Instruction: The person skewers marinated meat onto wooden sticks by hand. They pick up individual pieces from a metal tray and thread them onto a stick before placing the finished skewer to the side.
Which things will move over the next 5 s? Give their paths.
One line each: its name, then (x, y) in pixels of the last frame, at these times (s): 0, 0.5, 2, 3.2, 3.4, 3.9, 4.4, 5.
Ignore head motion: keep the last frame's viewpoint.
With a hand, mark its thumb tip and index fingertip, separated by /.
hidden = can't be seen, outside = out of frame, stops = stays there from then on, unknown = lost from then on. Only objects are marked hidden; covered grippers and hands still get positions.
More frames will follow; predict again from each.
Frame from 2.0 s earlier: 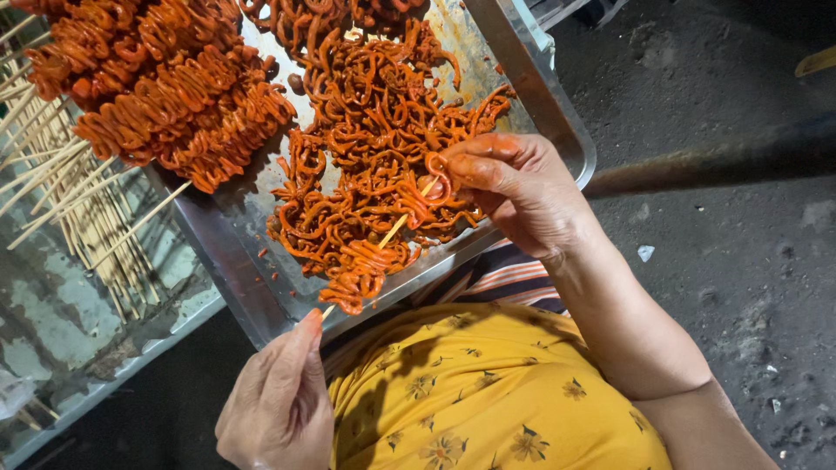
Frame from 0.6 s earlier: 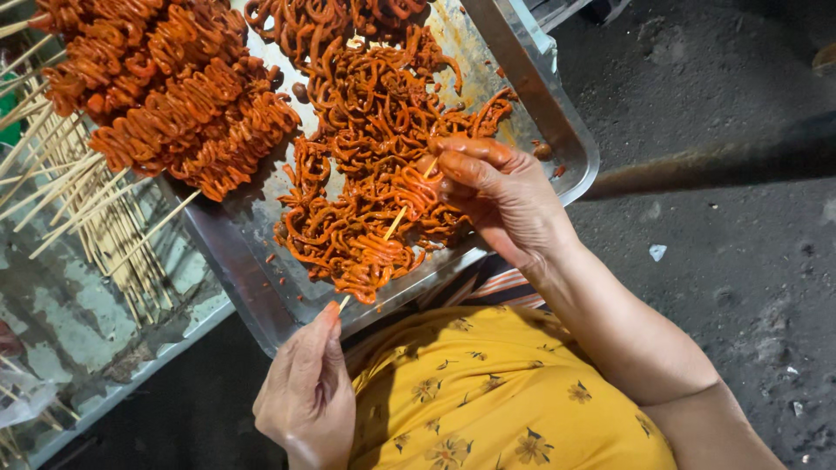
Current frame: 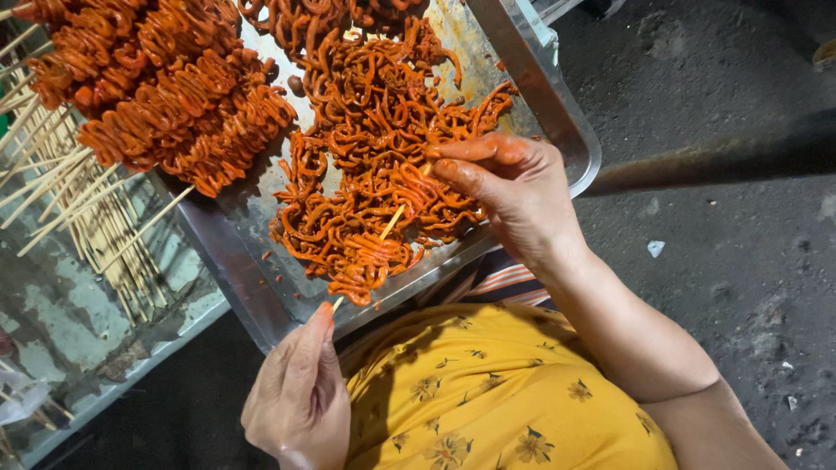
wooden skewer with marinated meat: (383, 238) (387, 240) (395, 217) (391, 235) (386, 221) (393, 217) (399, 234) (391, 230)
orange marinated meat strand: (414, 189) (421, 190) (398, 217) (419, 190) (412, 168) (419, 163) (422, 183) (412, 189)
left hand: (325, 325)/(318, 309) (328, 324)/(324, 306) (349, 307)/(341, 292) (313, 415)/(312, 405) (314, 420)/(312, 411) (312, 426)/(309, 416) (290, 390)/(283, 378) (308, 402)/(305, 387)
right hand: (451, 172)/(448, 152) (446, 171)/(437, 165) (409, 221)/(396, 202) (412, 157)/(408, 157) (415, 145)/(412, 145) (387, 119)/(390, 111) (415, 161)/(407, 157) (409, 164)/(408, 156)

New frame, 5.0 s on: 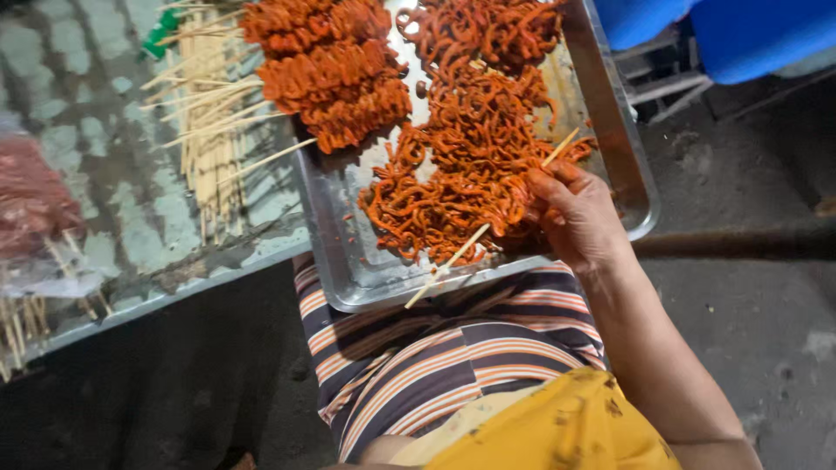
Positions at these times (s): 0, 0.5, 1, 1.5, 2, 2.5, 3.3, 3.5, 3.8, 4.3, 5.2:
wooden skewer with marinated meat: (492, 219) (480, 226) (444, 192) (406, 178) (381, 202) (395, 209) (394, 214) (402, 220) (406, 221) (405, 224) (419, 229)
orange marinated meat strand: (524, 189) (503, 201) (451, 184) (409, 175) (383, 197) (395, 209) (394, 215) (403, 218) (406, 221) (407, 223) (421, 227)
orange marinated meat strand: hidden hidden hidden hidden hidden hidden (532, 175) (563, 210) (557, 148) (538, 132) (511, 201)
left hand: (351, 360)/(352, 345) (381, 324)/(375, 287) (397, 255)/(398, 237) (371, 260)/(369, 240) (354, 286)/(350, 266) (362, 294)/(357, 275) (355, 299)/(350, 280) (359, 300)/(356, 284) (362, 301)/(359, 283) (362, 302)/(359, 284) (373, 301)/(370, 283)
right hand: (531, 167)/(529, 163) (522, 197)/(509, 186) (510, 174)/(497, 151) (447, 76)/(452, 72) (536, 224)/(528, 205) (554, 170)/(556, 150) (580, 244)/(565, 219) (602, 250)/(592, 234) (558, 152)/(559, 134) (537, 134)/(533, 124) (539, 208)/(512, 186)

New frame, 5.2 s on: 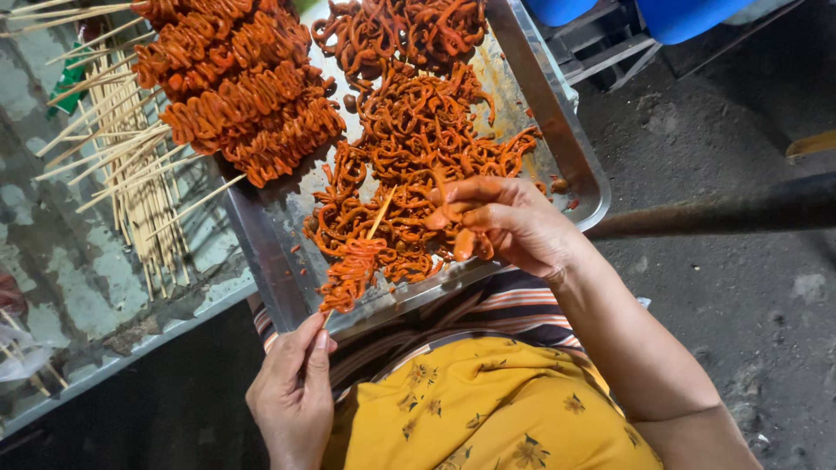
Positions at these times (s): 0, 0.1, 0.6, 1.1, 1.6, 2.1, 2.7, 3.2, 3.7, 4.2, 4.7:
wooden skewer with marinated meat: (361, 253) (366, 252) (381, 256) (390, 255) (388, 258) (386, 264) (383, 259) (386, 252) (392, 249) (391, 250) (378, 248)
orange marinated meat strand: (363, 251) (369, 249) (381, 255) (389, 255) (389, 257) (387, 262) (388, 253) (386, 254) (394, 247) (394, 249) (381, 245)
orange marinated meat strand: (447, 213) (445, 217) (441, 217) (446, 214) (441, 215) (444, 221) (429, 214) (442, 197) (441, 201) (437, 202) (424, 193)
left hand: (321, 335)/(316, 317) (326, 335)/(321, 315) (336, 335)/(327, 314) (338, 333)/(328, 314) (334, 331)/(325, 317) (324, 326)/(317, 310) (330, 327)/(323, 313) (327, 324)/(320, 315) (336, 322)/(330, 308) (329, 336)/(325, 313) (323, 325)/(316, 309)
right hand: (475, 217)/(447, 197) (478, 214)/(448, 194) (459, 209)/(450, 201) (460, 194)/(449, 196) (457, 193)/(448, 194) (453, 210)/(443, 212) (450, 227)/(440, 212) (479, 186)/(474, 177) (467, 190)/(457, 179) (460, 190)/(457, 177) (456, 191)/(439, 176)

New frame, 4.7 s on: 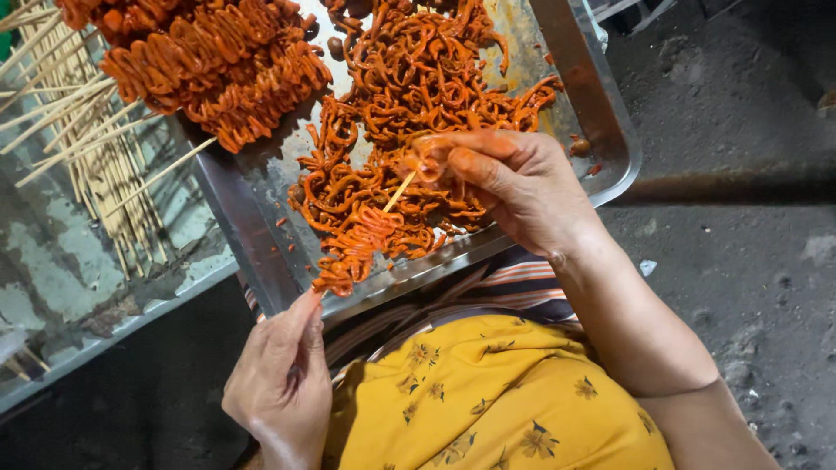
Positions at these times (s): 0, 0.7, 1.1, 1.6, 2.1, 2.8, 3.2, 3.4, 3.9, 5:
wooden skewer with marinated meat: (374, 226) (384, 229) (390, 231) (377, 220) (396, 219) (396, 218) (391, 229) (378, 230) (372, 230) (387, 236)
orange marinated meat strand: (378, 222) (388, 225) (394, 228) (379, 218) (390, 227) (394, 222) (395, 225) (383, 223) (378, 223) (387, 236)
orange marinated meat strand: (426, 163) (430, 175) (431, 185) (417, 178) (437, 178) (436, 174) (438, 184) (423, 179) (413, 183) (433, 191)
left hand: (314, 309)/(306, 293) (322, 309)/(313, 294) (330, 307)/(322, 290) (321, 302)/(312, 289) (328, 303)/(317, 290) (334, 305)/(324, 290) (317, 318)/(314, 295) (316, 309)/(303, 295) stops
right hand: (462, 161)/(443, 144) (459, 173)/(453, 158) (463, 175)/(453, 164) (445, 210)/(438, 181) (494, 151)/(489, 139) (476, 156)/(467, 134) (465, 170)/(461, 149) (461, 170)/(442, 158) (443, 183)/(444, 164) (457, 172)/(447, 182)

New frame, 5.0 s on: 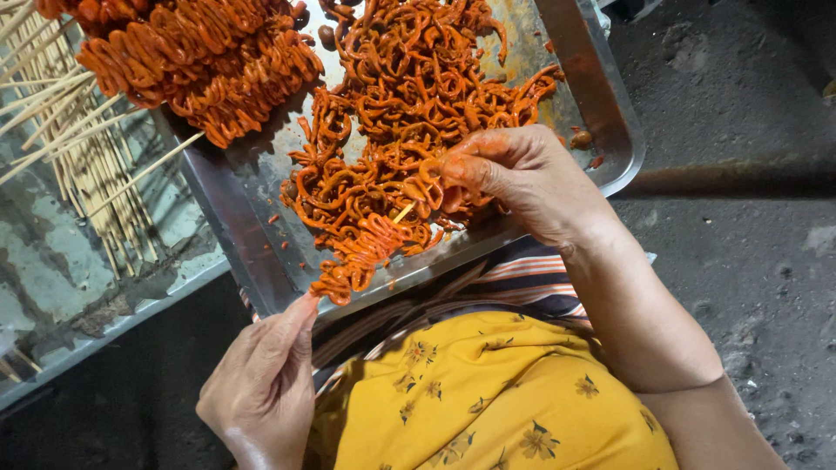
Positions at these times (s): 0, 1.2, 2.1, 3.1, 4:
wooden skewer with marinated meat: (383, 232) (384, 224) (384, 225) (368, 222) (386, 223)
orange marinated meat strand: (383, 232) (381, 227) (384, 226) (372, 213) (387, 222)
orange marinated meat strand: (430, 185) (422, 174) (426, 173) (416, 165) (428, 178)
right hand: (453, 165)/(444, 175) (490, 147)/(493, 129) (469, 152)/(457, 142) (467, 153)/(446, 144) (471, 147)/(463, 151)

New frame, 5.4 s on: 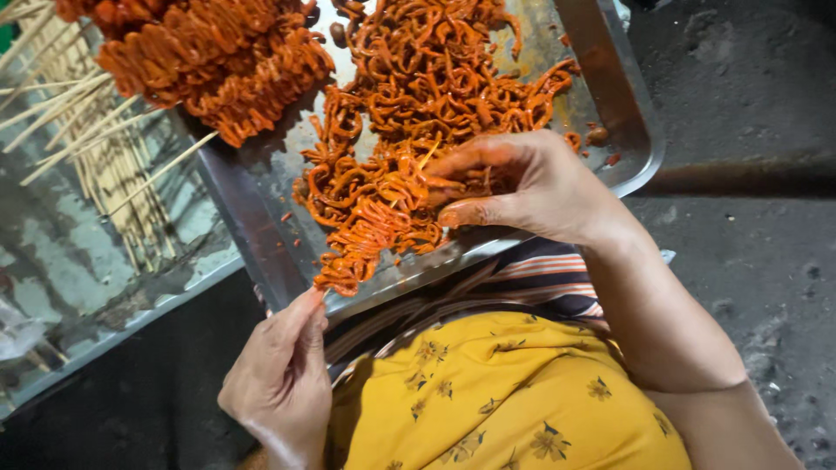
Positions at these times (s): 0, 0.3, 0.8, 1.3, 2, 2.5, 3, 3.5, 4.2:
wooden skewer with marinated meat: (383, 218) (384, 220) (401, 226) (400, 227) (382, 225) (387, 230) (388, 231) (398, 236) (399, 227)
orange marinated meat strand: (380, 221) (381, 224) (399, 229) (399, 229) (381, 226) (386, 231) (387, 232) (396, 237) (391, 238)
orange marinated meat strand: (409, 187) (417, 189) (436, 181) (438, 174) (429, 178) (438, 177) (438, 175) (434, 189) (417, 208)
left hand: (316, 306)/(306, 293) (318, 309)/(307, 296) (330, 312)/(320, 302) (334, 317)/(324, 304) (309, 312)/(300, 294) (316, 315)/(309, 299) (318, 318)/(310, 299) (323, 339)/(325, 315) (328, 315)/(323, 299)
right hand: (453, 217)/(439, 176) (485, 192)/(488, 171) (484, 158)/(478, 138) (484, 153)/(478, 134) (485, 157)/(464, 139) (479, 144)/(455, 142) (472, 154)/(458, 141) (471, 172)/(466, 150) (446, 190)/(439, 168)

